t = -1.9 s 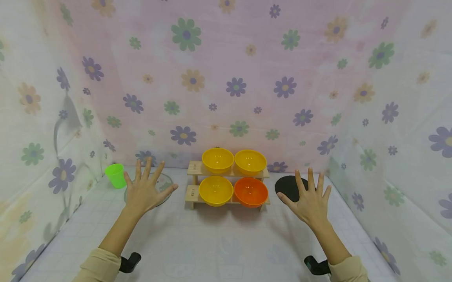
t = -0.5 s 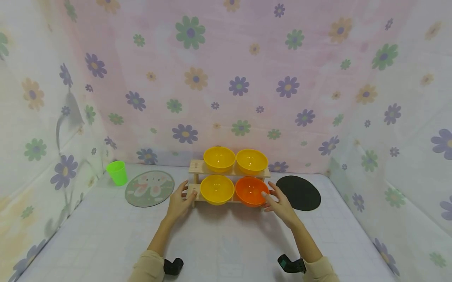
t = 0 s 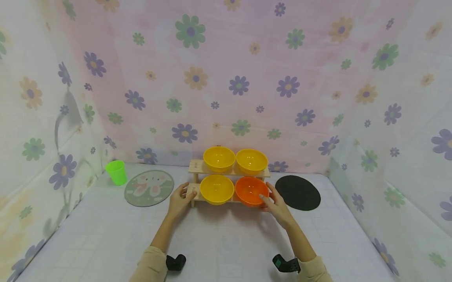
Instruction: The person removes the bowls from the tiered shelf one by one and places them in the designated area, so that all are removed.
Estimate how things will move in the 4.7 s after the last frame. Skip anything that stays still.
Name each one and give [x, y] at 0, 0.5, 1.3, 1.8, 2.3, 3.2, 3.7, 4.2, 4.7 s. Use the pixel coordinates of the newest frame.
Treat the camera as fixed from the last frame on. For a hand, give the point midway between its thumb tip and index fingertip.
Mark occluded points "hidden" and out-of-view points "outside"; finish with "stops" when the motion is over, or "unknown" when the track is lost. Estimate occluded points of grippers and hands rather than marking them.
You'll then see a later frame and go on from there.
orange plastic bowl: [251, 191] [251, 191] [249, 215] [222, 229] [204, 236] [197, 235] stops
right hand: [267, 190] [267, 191] [264, 213] [237, 224] [219, 231] [214, 230] [236, 204] [235, 190] [233, 189]

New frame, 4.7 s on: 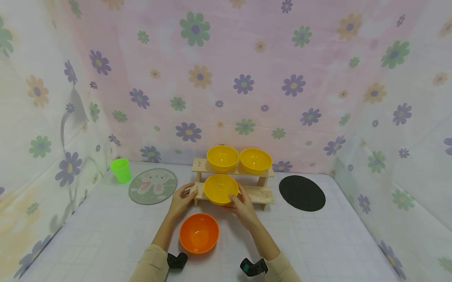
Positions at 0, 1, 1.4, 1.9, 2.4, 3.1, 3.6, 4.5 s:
yellow plastic bowl: [221, 190] [238, 203] [242, 210] [243, 223] [240, 238] stops
right hand: [237, 189] [253, 201] [257, 208] [259, 219] [255, 231] [253, 232] [258, 226] [277, 167]

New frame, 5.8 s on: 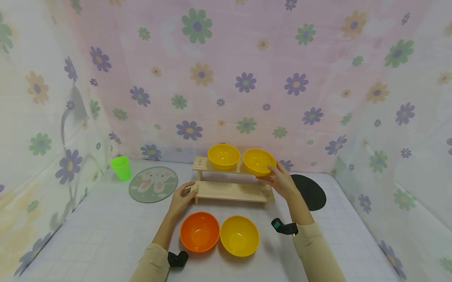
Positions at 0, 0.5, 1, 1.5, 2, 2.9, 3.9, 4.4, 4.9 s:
yellow plastic bowl: [259, 162] [260, 172] [266, 185] [268, 201] [272, 214] [277, 231] [274, 233] stops
right hand: [272, 161] [275, 170] [281, 182] [283, 198] [287, 210] [291, 226] [291, 216] [275, 181] [259, 163]

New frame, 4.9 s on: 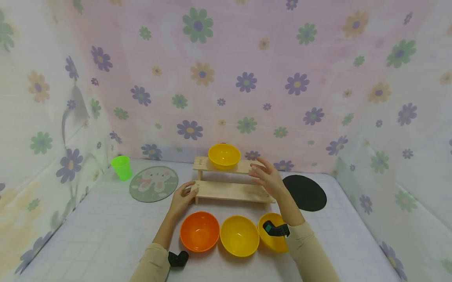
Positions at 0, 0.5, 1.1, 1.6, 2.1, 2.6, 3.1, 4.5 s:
yellow plastic bowl: [225, 157] [224, 157] [225, 157] [231, 161] [251, 173] [271, 187] [289, 204] [312, 229]
right hand: [260, 163] [245, 154] [240, 155] [246, 160] [266, 172] [287, 186] [305, 204] [327, 227]

